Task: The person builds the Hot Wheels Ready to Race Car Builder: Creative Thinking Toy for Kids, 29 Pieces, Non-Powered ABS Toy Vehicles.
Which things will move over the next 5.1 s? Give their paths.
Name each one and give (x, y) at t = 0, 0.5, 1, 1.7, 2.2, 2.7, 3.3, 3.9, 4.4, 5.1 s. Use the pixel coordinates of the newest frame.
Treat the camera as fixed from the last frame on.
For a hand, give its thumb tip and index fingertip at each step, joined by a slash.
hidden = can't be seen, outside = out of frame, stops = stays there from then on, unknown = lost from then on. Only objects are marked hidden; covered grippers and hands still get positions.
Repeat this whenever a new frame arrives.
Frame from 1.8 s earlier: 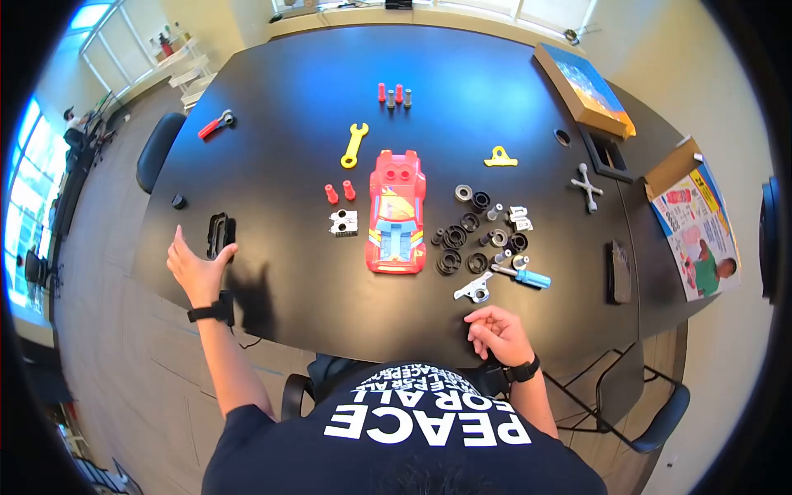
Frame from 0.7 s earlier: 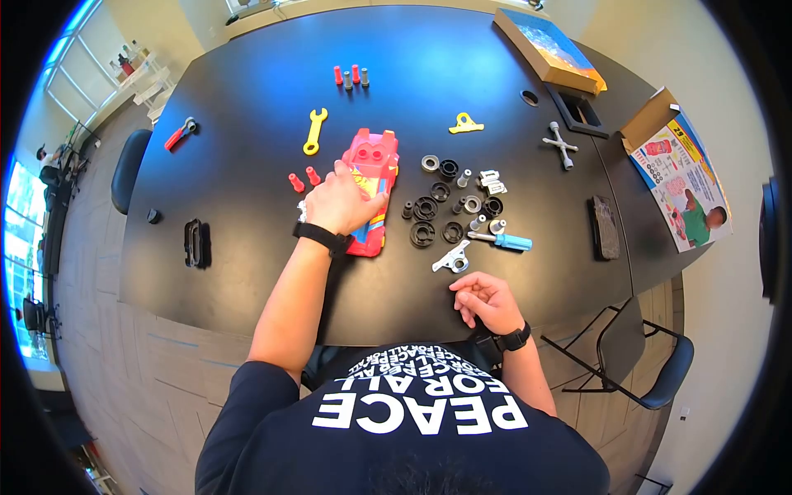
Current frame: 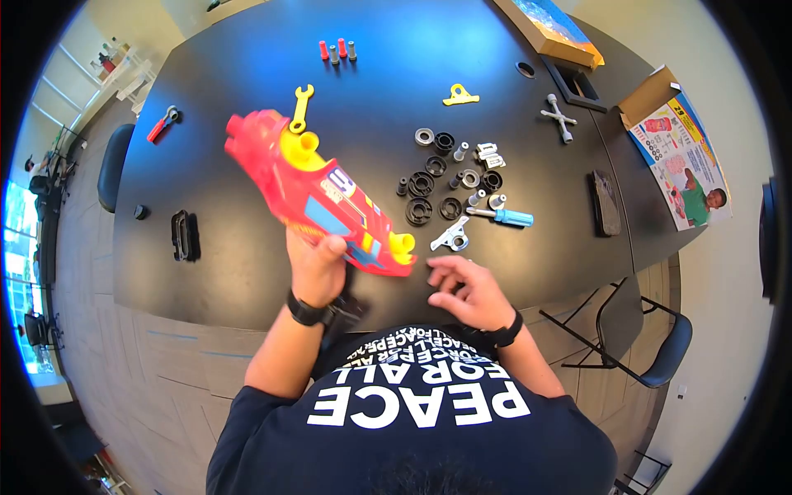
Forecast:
red and yellow toy car body: (319, 196) (357, 285) (372, 270) (379, 272) (378, 271) (379, 269) (380, 269) stops
silver ribbed engine cover: (489, 156) (489, 156) (489, 156) (511, 159) (422, 263) (426, 258) stops
silver engine block with two holes: (298, 190) (298, 190) (298, 190) (298, 190) (298, 190) (298, 190) (302, 202) (350, 273) stops
red plastic screw: (283, 163) (283, 163) (283, 163) (283, 163) (283, 163) (283, 163) (283, 163) (283, 163) (283, 163) (285, 241)
blue-handled toy screwdriver: (504, 217) (504, 217) (504, 217) (504, 217) (504, 217) (474, 228) (478, 243) (478, 240) (482, 247) (511, 241)
left hand: (333, 239)/(321, 181) (299, 280)/(280, 237) (328, 288)/(296, 236) (332, 310)/(317, 241) (336, 306)/(321, 239) (306, 279)/(290, 216) (301, 217)/(299, 185) (348, 301)/(349, 247) (282, 167)/(276, 133) (292, 245)/(288, 227)
right hand: (434, 293)/(431, 261) (425, 301)/(417, 290) (494, 203)/(495, 197) (516, 162)/(519, 158) (434, 267)/(437, 261) (454, 267)/(452, 248) (485, 269)/(490, 233) (478, 263)/(491, 223) (478, 269)/(479, 236) (501, 248)/(519, 239)

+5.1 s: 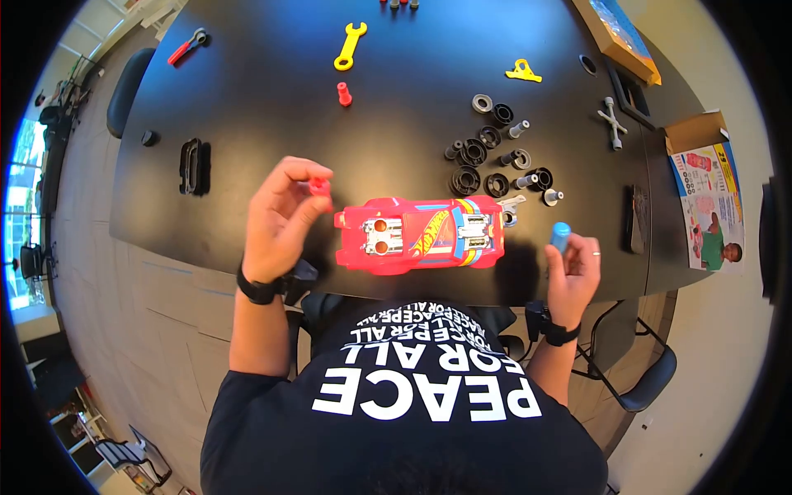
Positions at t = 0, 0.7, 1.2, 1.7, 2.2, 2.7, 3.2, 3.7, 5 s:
red and yellow toy car body: (421, 234) (424, 245) (405, 250) (397, 256) (396, 260) (398, 260) (426, 240) stops
red plastic screw: (319, 188) (388, 235) stops
blue-handled toy screwdriver: (561, 238) (416, 248) (387, 241) (320, 257) (339, 255) (356, 253) (500, 227) (513, 244) (446, 259)
left hand: (328, 193)/(327, 172) (373, 236)/(390, 206) (391, 239)/(391, 210) (377, 227)/(389, 221) (388, 240)/(397, 221) (390, 240)/(401, 219) (323, 145)/(332, 101) (317, 104)/(318, 102) (385, 267)/(386, 260)
right hand: (544, 240)/(562, 235) (441, 234)/(436, 185) (421, 243)/(411, 208) (363, 250)/(368, 216) (381, 257)/(390, 231) (382, 254)/(406, 225) (501, 237)/(514, 208) (515, 245)/(519, 228) (477, 261)/(480, 234)

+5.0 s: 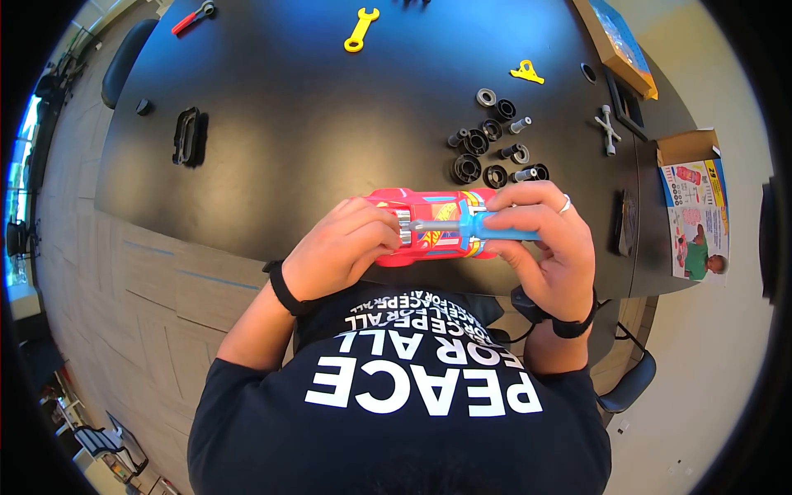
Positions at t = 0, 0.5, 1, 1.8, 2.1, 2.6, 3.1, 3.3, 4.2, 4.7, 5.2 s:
red and yellow toy car body: (423, 225) (414, 214) (390, 210) (421, 207) (422, 207) (423, 206) (423, 217) (429, 226) (434, 221) (366, 199) (430, 212)
blue-handled toy screwdriver: (476, 225) (409, 244) (399, 246) hidden hidden hidden (432, 250) (556, 213) (537, 231) (551, 219) (591, 167)
silver bumper plate with ring: (512, 197) (512, 197) (512, 197) (512, 197) (512, 197) (512, 197) (512, 197) (512, 197) (512, 197) (514, 222) (526, 165)
left hand: (387, 247)/(389, 239) (399, 251)/(397, 225) (390, 246)/(402, 218) (399, 251)/(406, 218) (395, 250)/(409, 227) (400, 244)/(413, 226) (407, 255)/(424, 206) (412, 270)/(425, 200) (388, 266)/(440, 192) (380, 284)/(407, 163) (454, 259)/(469, 161)
right hand: (486, 242)/(493, 213) (417, 258)/(405, 231) (394, 256)/(398, 218) (388, 269)/(395, 236) (398, 266)/(395, 237) (406, 257)/(412, 234) (452, 269)/(453, 241) (545, 223)/(563, 197) (524, 231)/(535, 214) (523, 219)/(529, 209) (539, 190)/(551, 110)

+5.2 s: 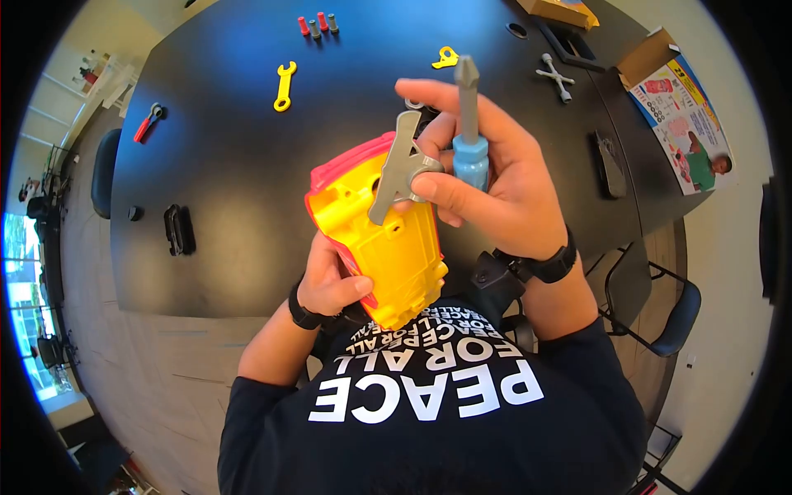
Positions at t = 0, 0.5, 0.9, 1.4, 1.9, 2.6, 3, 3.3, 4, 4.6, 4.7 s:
red and yellow toy car body: (377, 235) (391, 243) (375, 253) (360, 249) (370, 243) (364, 241) (337, 222) (345, 224) (295, 229) (334, 256) (333, 260)
blue-handled toy screwdriver: (469, 139) (439, 178) (485, 191) (509, 182) (473, 227) (436, 235) (442, 238) (433, 250) (472, 214) (457, 197) (456, 195)
silver bumper plate with ring: (402, 170) (374, 193) (348, 226) (328, 219) (350, 208) (347, 206) (362, 221) (368, 219) (252, 223) (292, 221) (288, 228)
gray wide-headed screw: hidden hidden hidden hidden (405, 243) (364, 220) (369, 227) (374, 229) (273, 234) (302, 241) (298, 247)
left hand: (372, 279)/(384, 179) (390, 273)/(394, 185) (360, 251)/(336, 203) (344, 246)/(318, 205) (367, 237)/(339, 191) (365, 239)/(329, 182) (363, 230)/(312, 170) (365, 234)/(319, 175) (286, 245)/(231, 207) (304, 257)/(290, 220) (311, 269)/(291, 223)
right hand: (416, 190)/(400, 106) (402, 200)/(400, 153) (435, 198)/(444, 151) (502, 186)/(506, 162) (411, 248)/(400, 227) (428, 254)/(417, 224) (450, 237)/(447, 211) (420, 252)/(431, 235) (448, 222)/(466, 215) (447, 201)/(448, 177) (447, 200)/(448, 175)

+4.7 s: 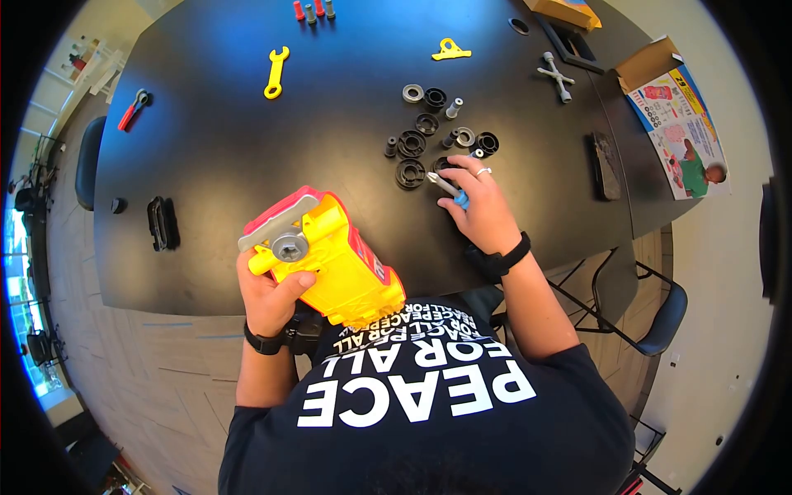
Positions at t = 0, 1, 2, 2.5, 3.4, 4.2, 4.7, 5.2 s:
red and yellow toy car body: (327, 260) (309, 267) (357, 264) (354, 250) (354, 267) (333, 251) stops
silver engine block with two holes: hidden (363, 238) (393, 215) (393, 215) (393, 215) (365, 202) stops
red plastic screw: hidden (356, 230) (381, 212) (382, 211) (383, 210) (354, 197) stops
blue-handled toy screwdriver: (453, 192) (421, 188) (410, 292) (356, 315) (444, 221) (448, 175) (471, 184) (444, 194)
silver bumper plate with ring: (280, 225) (227, 302) hidden (290, 305) hidden hidden hidden hidden
black toy tire: (410, 174) (412, 191) hidden hidden (404, 246) (371, 236) stops
black wheel rim: (442, 165) (442, 165) (442, 165) (442, 165) (442, 165) (439, 188) (437, 204) (401, 226)
left hand: (304, 269)/(282, 220) (264, 307)/(214, 246) (338, 307)/(302, 283) (327, 291)/(299, 266) (325, 302)/(292, 281) (307, 291)/(270, 271) stops
right hand: (444, 196)/(446, 171) (415, 200)/(413, 166) (404, 314)/(388, 297) (373, 318)/(357, 300) (412, 234)/(416, 214) (442, 187)/(441, 162) (439, 202)/(430, 186) (401, 220)/(394, 194)

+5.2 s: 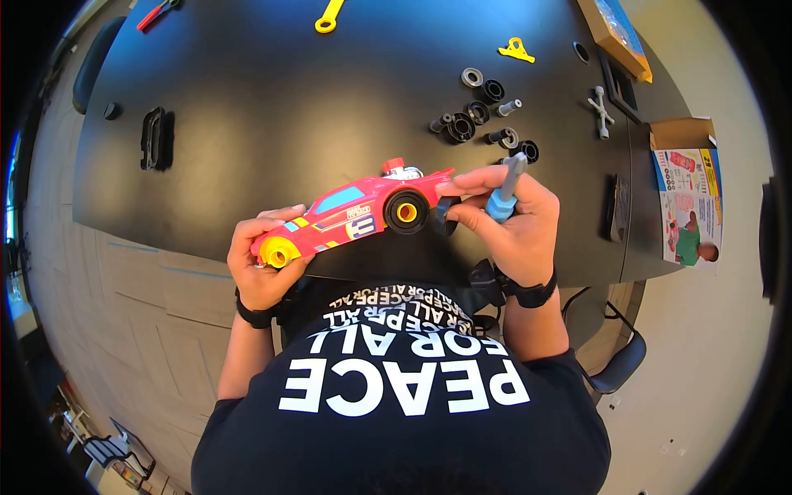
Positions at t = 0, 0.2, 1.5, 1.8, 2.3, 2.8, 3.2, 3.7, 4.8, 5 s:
blue-handled toy screwdriver: (506, 194) (476, 204) (420, 208) (443, 212) (494, 190) (511, 196) (484, 181) (486, 171) (541, 123) (582, 168)
black wheel rim: (447, 210) (428, 216) (401, 214) (405, 213) (405, 217) stops
dark gray plastic screw: (494, 137) (494, 137) (494, 137) (494, 137) (494, 137) (494, 137) (494, 137) (504, 132) (518, 121) (552, 151)
right hand: (452, 205)/(456, 177) (438, 207)/(432, 186) (413, 206)/(404, 190) (409, 220)/(413, 197) (475, 182)/(481, 172) (494, 191)/(505, 172) (473, 178)/(483, 149) (474, 169)/(490, 144) (532, 127)/(532, 115) (530, 161)/(540, 116)

